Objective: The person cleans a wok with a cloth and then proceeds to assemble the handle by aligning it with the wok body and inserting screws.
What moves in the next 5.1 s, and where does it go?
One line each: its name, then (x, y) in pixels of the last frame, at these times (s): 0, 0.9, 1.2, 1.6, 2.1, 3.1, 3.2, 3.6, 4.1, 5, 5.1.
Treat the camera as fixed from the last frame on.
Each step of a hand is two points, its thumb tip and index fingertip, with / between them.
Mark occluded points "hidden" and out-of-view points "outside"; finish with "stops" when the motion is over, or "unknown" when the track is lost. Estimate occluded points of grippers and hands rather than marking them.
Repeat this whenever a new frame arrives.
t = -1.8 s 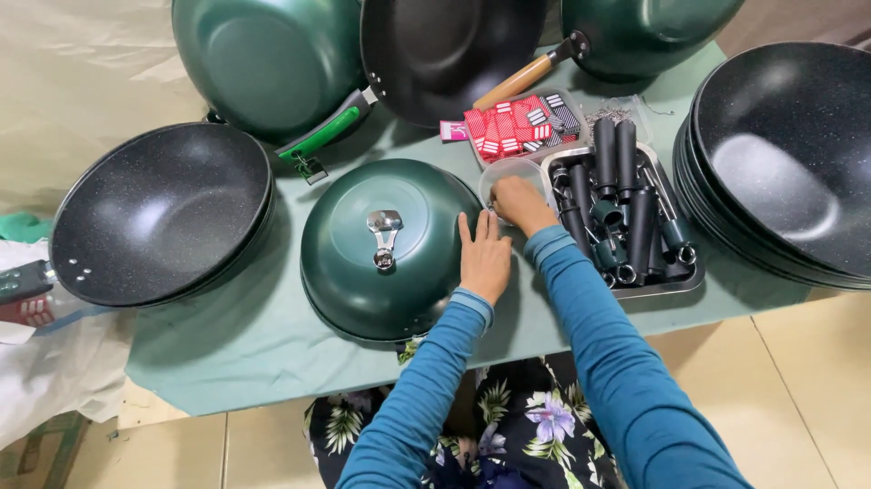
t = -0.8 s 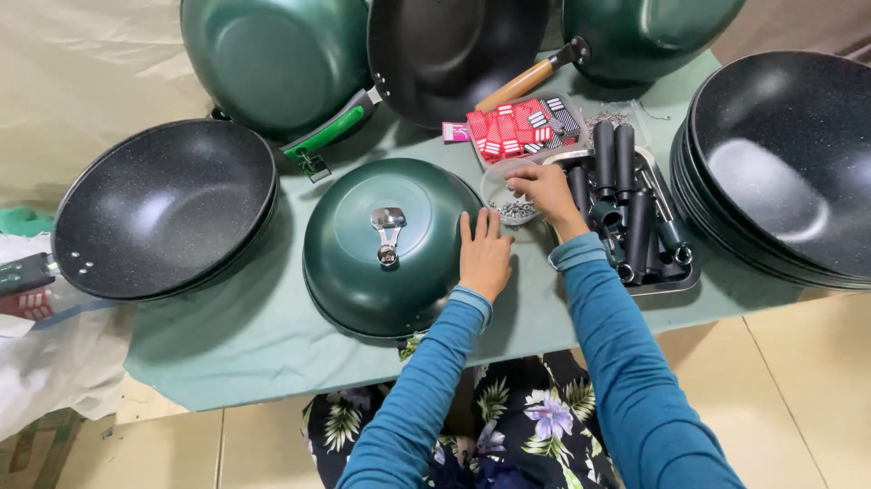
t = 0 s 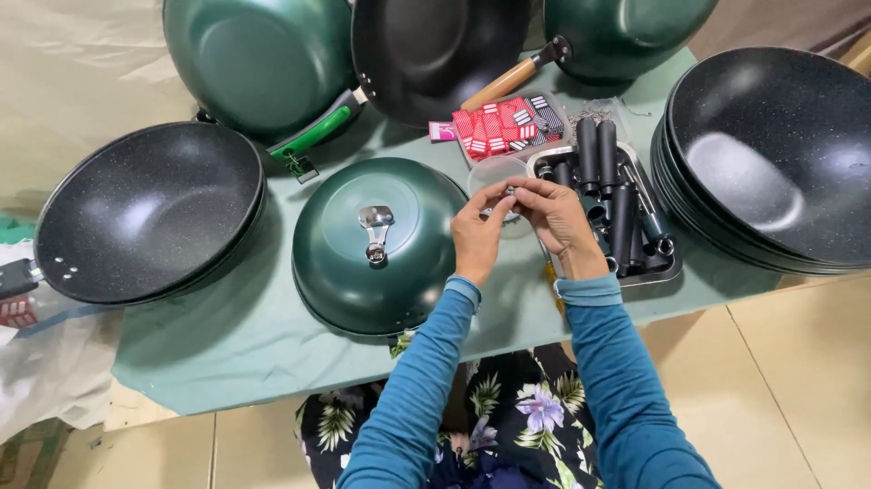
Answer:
green wok without handle: (381, 247) (381, 247) (381, 247) (381, 247) (381, 247) (381, 247) (381, 247) (381, 247) (368, 248) (360, 284) (356, 287)
chrome handle bracket: (376, 231) (376, 231) (376, 231) (376, 231) (379, 231) (405, 308) (407, 313) (435, 325) (461, 327) (425, 368) (421, 371)
few small screws and nuts: (510, 192) hidden hidden hidden (484, 215) hidden hidden hidden hidden hidden hidden
left hand: (512, 199)/(506, 184) (488, 220)/(492, 208) (486, 221)/(490, 208) (486, 225)/(490, 214) (387, 254)/(389, 239) (394, 363)/(380, 348) (402, 371)/(388, 356) (358, 359)/(345, 344) (371, 346)/(352, 335) (367, 367)/(386, 383) (363, 368)/(385, 387)
right hand: (516, 191)/(512, 178) (510, 188)/(508, 186) (502, 182)/(504, 185) (502, 180)/(505, 187) (491, 208)/(491, 212) (402, 327)/(397, 340) (404, 335)/(400, 344) (424, 342)/(429, 356) (451, 346)/(453, 359) (411, 387)/(418, 404) (408, 390)/(415, 409)

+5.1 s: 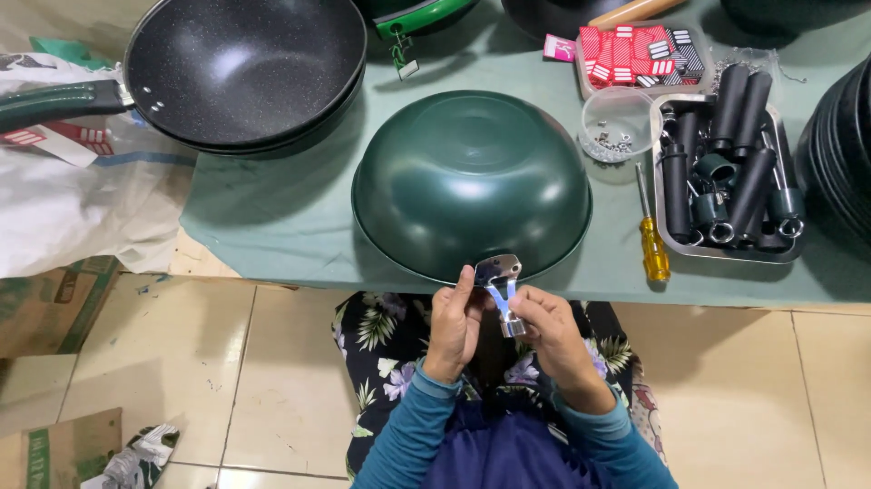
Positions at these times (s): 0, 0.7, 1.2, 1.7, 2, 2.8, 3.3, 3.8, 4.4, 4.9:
left hand: (467, 267)/(487, 290) (472, 270)/(487, 285) (489, 278)/(491, 265) (490, 277)/(492, 265) (496, 273)/(494, 260) (498, 271)/(496, 258) (487, 269)/(485, 258) (487, 266)/(486, 259) (485, 263)/(484, 252) (485, 265)/(482, 252)
right hand: (511, 298)/(514, 317) (508, 297)/(507, 318) (508, 294)/(507, 315) (506, 295)/(507, 316) (505, 296)/(506, 317) (508, 293)/(508, 317) (589, 255)/(565, 252) (565, 286)/(568, 243) (571, 267)/(560, 259) (542, 273)/(533, 271)

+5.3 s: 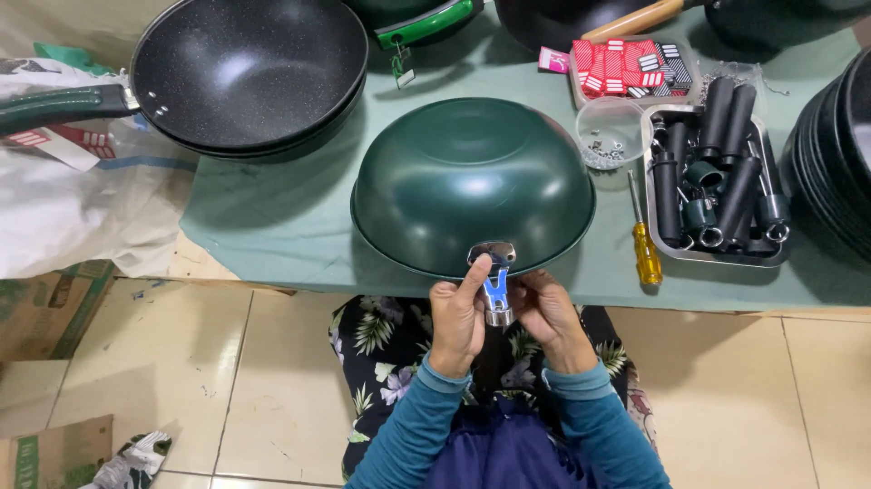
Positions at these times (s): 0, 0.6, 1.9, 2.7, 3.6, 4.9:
right hand: (518, 271)/(522, 268) (516, 257)/(515, 254) (512, 253)/(520, 254) (522, 258)/(521, 266) (543, 245)/(541, 245) (602, 257)/(611, 232)

